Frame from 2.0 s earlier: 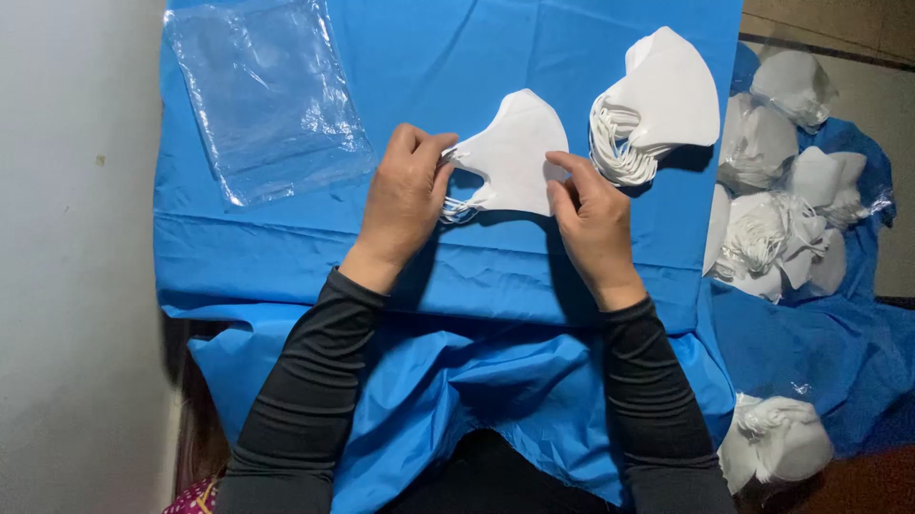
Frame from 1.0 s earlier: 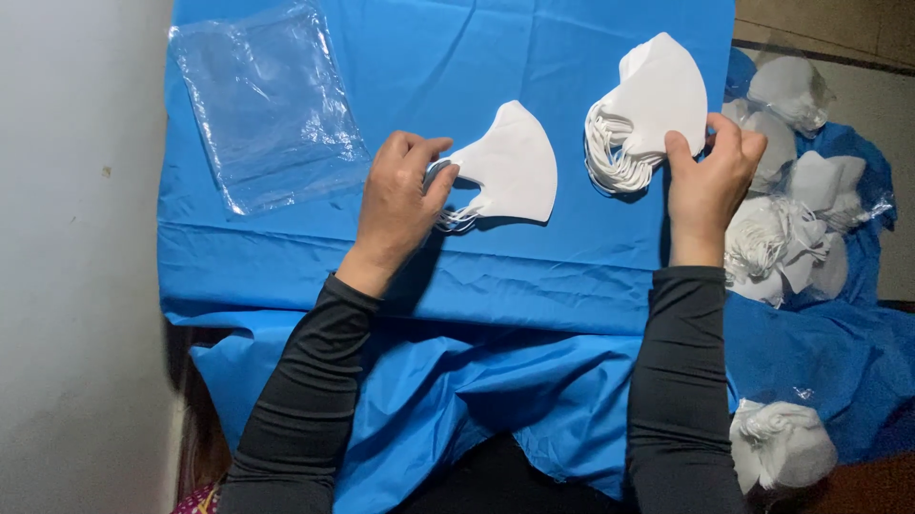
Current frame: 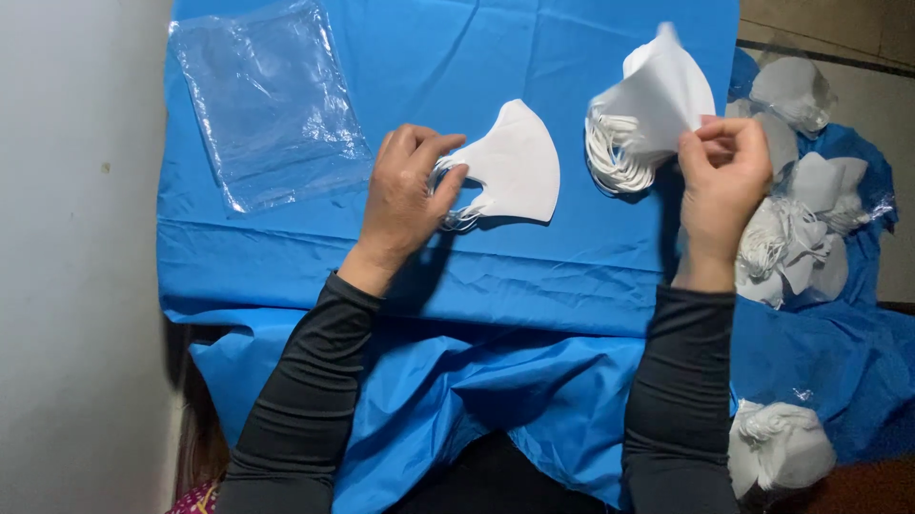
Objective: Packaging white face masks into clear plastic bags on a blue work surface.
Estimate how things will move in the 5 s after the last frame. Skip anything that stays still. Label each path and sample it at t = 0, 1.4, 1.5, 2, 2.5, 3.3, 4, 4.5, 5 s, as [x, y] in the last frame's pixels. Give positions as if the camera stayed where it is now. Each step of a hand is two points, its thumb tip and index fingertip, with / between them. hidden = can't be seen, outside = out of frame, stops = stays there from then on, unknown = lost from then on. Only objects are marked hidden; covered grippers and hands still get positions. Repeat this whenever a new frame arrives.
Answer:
white folded face mask: [662, 96] [512, 162] [511, 161] [516, 163] [516, 163] [516, 163] hidden hidden hidden
white folded face mask: hidden [668, 98] [668, 98] [668, 98] [665, 96] [664, 93] [540, 151] [520, 160] [515, 162]
left hand: [459, 165]/[460, 141] [441, 177]/[443, 149] [441, 177]/[444, 152] [454, 180]/[444, 146] [455, 168]/[450, 141] [455, 168]/[453, 141] [463, 170]/[456, 119] [449, 171]/[455, 141] [441, 182]/[440, 151]
right hand: [688, 137]/[700, 135] [547, 185]/[543, 158] [548, 187]/[544, 161] [684, 136]/[698, 109] [683, 138]/[712, 110] [693, 139]/[710, 117] [566, 171]/[558, 138] [551, 174]/[549, 138] [541, 176]/[542, 148]

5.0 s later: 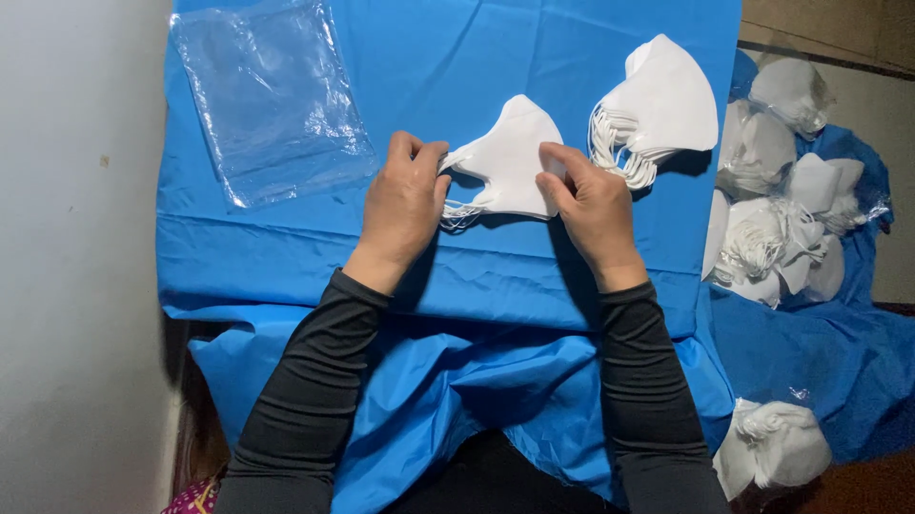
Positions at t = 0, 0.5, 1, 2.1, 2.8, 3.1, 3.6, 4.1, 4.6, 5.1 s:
white folded face mask: [668, 99] [668, 99] [663, 97] [531, 152] [517, 164] stops
left hand: [442, 180]/[441, 149] [459, 180]/[441, 139] [457, 167]/[445, 138] [497, 188]/[494, 160] [449, 175]/[450, 144] [443, 178]/[440, 142] [451, 184]/[436, 149] [451, 169]/[440, 141] [450, 170]/[442, 141] [454, 165]/[448, 139]
right hand: [542, 174]/[544, 147] [688, 132]/[698, 111] [674, 138]/[703, 126] [568, 192]/[566, 146] [555, 157]/[566, 126] [546, 151]/[547, 129] [605, 136]/[613, 117] [672, 140]/[715, 111] [676, 141]/[722, 105] [713, 124]/[723, 111]

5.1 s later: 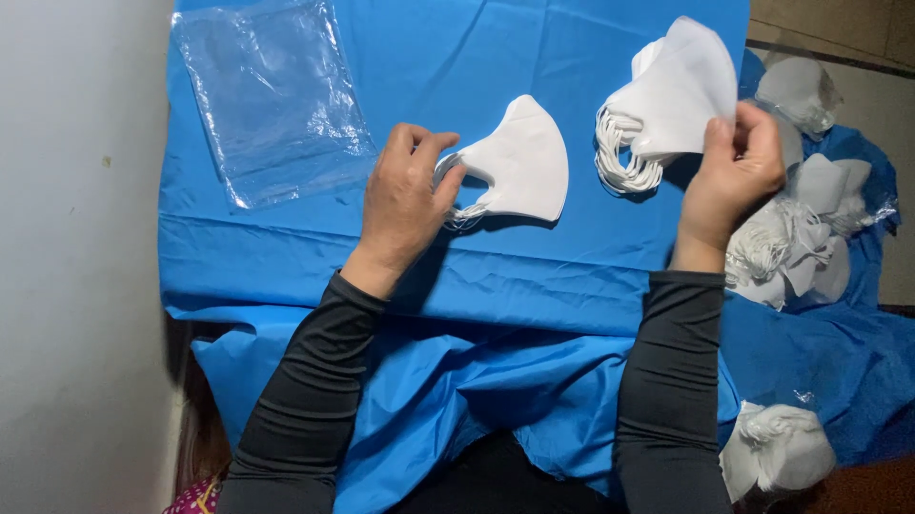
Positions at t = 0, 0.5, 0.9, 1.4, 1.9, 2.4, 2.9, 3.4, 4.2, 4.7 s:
white folded face mask: [683, 93] [684, 89] [670, 101] [671, 112] [668, 110] [664, 113] [662, 116] [568, 156] [520, 163] [525, 165]
left hand: [457, 164]/[451, 137] [468, 154]/[474, 144] [494, 175]/[485, 123] [488, 166]/[485, 131] [489, 171]/[487, 137] [490, 171]/[487, 138] [490, 172]/[488, 139] [485, 179]/[461, 103] [447, 180]/[444, 148] [474, 173]/[458, 142]
right hand: [719, 123]/[730, 110] [720, 124]/[732, 132] [710, 138]/[733, 109] [698, 156]/[709, 128] [672, 147]/[709, 114] [675, 146]/[713, 98] [707, 131]/[707, 131] [608, 171]/[627, 151] [554, 176]/[549, 162] [673, 152]/[733, 110]

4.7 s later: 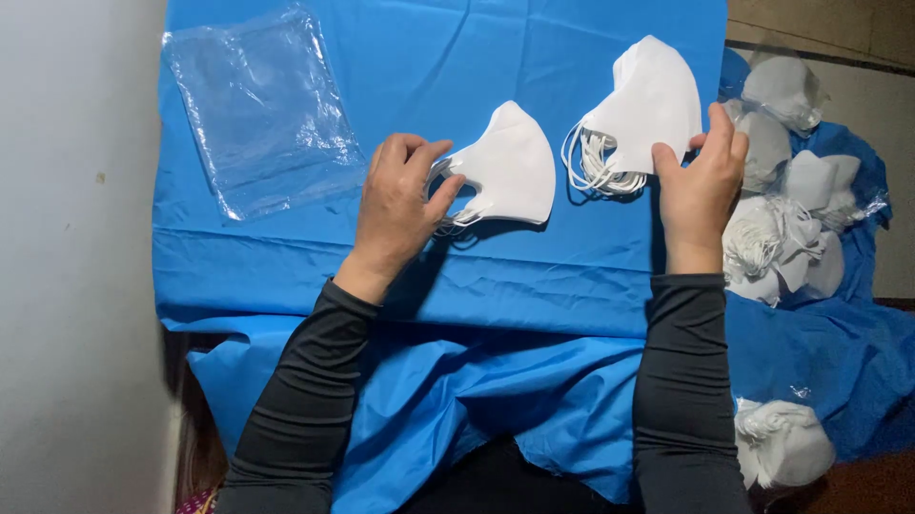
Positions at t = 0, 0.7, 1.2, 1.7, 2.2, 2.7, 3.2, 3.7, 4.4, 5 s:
white folded face mask: [653, 110] [630, 125] [522, 153] [506, 163] stops
left hand: [462, 176]/[445, 147] [491, 188]/[447, 101] [449, 167]/[446, 122] [446, 174]/[446, 142] [440, 185]/[438, 153] [455, 173]/[450, 147] [456, 174]/[453, 148] [460, 179]/[458, 155] [462, 183]/[461, 157] [467, 173]/[464, 146]
right hand: [659, 150]/[714, 107] [677, 142]/[684, 143] [566, 174]/[581, 124] [547, 182]/[541, 147] [544, 183]/[536, 157] [671, 137]/[719, 103] [660, 143]/[692, 121] [661, 143]/[685, 123] [661, 140]/[704, 109] [695, 120]/[685, 134]

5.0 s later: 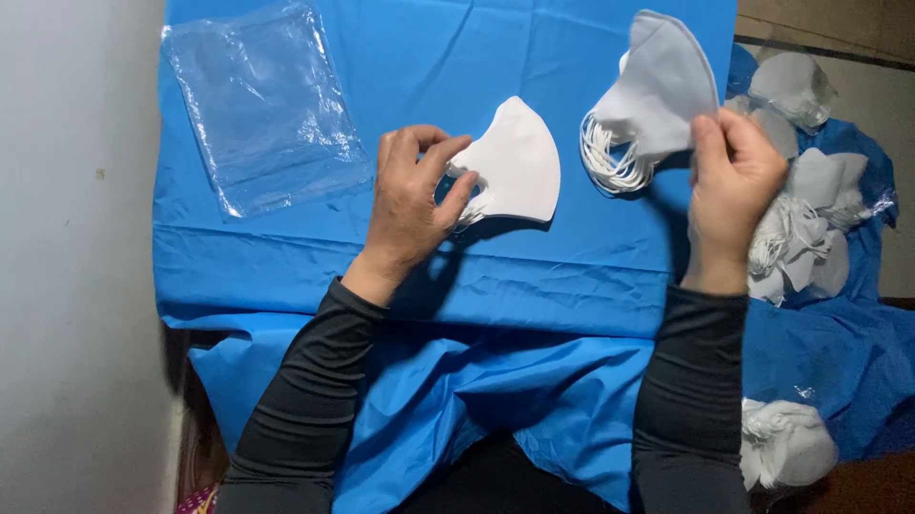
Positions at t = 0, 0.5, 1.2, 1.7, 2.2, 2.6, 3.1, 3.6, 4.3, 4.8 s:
white folded face mask: [663, 89] [549, 134] [516, 162] stops
left hand: [470, 169]/[467, 142] [459, 164]/[451, 112] [443, 187]/[439, 148] [459, 176]/[437, 140] [454, 169]/[444, 136] [455, 169]/[447, 136] stops
right hand: [703, 117]/[692, 131] [581, 179]/[638, 106] [544, 207]/[541, 164] [674, 144]/[701, 114] [675, 140]/[716, 107] [687, 142]/[714, 109] [688, 142]/[722, 86] [686, 144]/[715, 97] [689, 137]/[701, 99] [695, 121]/[692, 101]

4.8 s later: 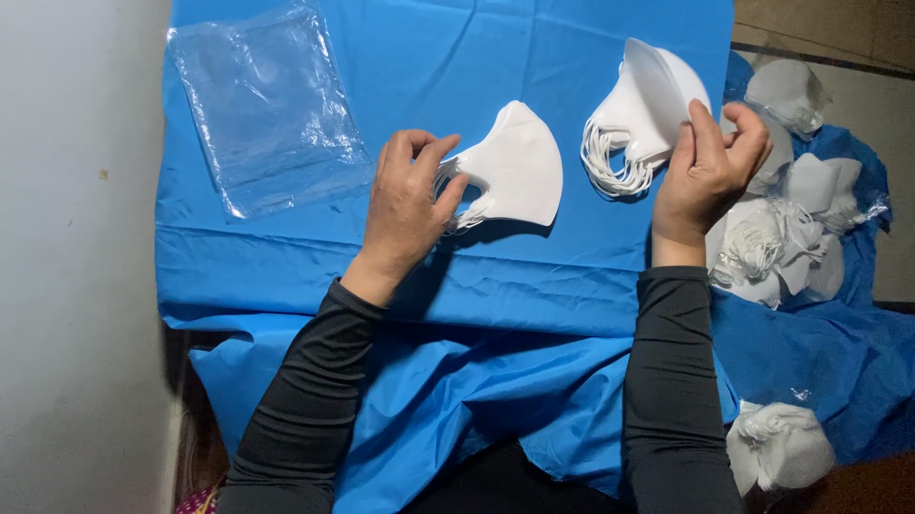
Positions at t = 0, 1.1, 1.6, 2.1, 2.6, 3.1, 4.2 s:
white folded face mask: [659, 93] [649, 100] [644, 100] [628, 108] [520, 149] [518, 166] [518, 168]
left hand: [459, 173]/[453, 139] [462, 179]/[456, 143] [464, 179]/[456, 146] [488, 181]/[479, 137] [461, 167]/[448, 122] [453, 177]/[450, 145] [456, 171]/[450, 140]
right hand: [693, 125]/[690, 105] [689, 135]/[701, 106] [654, 137]/[670, 135] [659, 140]/[678, 138] [550, 178]/[559, 169] [548, 194]/[542, 180] [660, 145]/[709, 111]

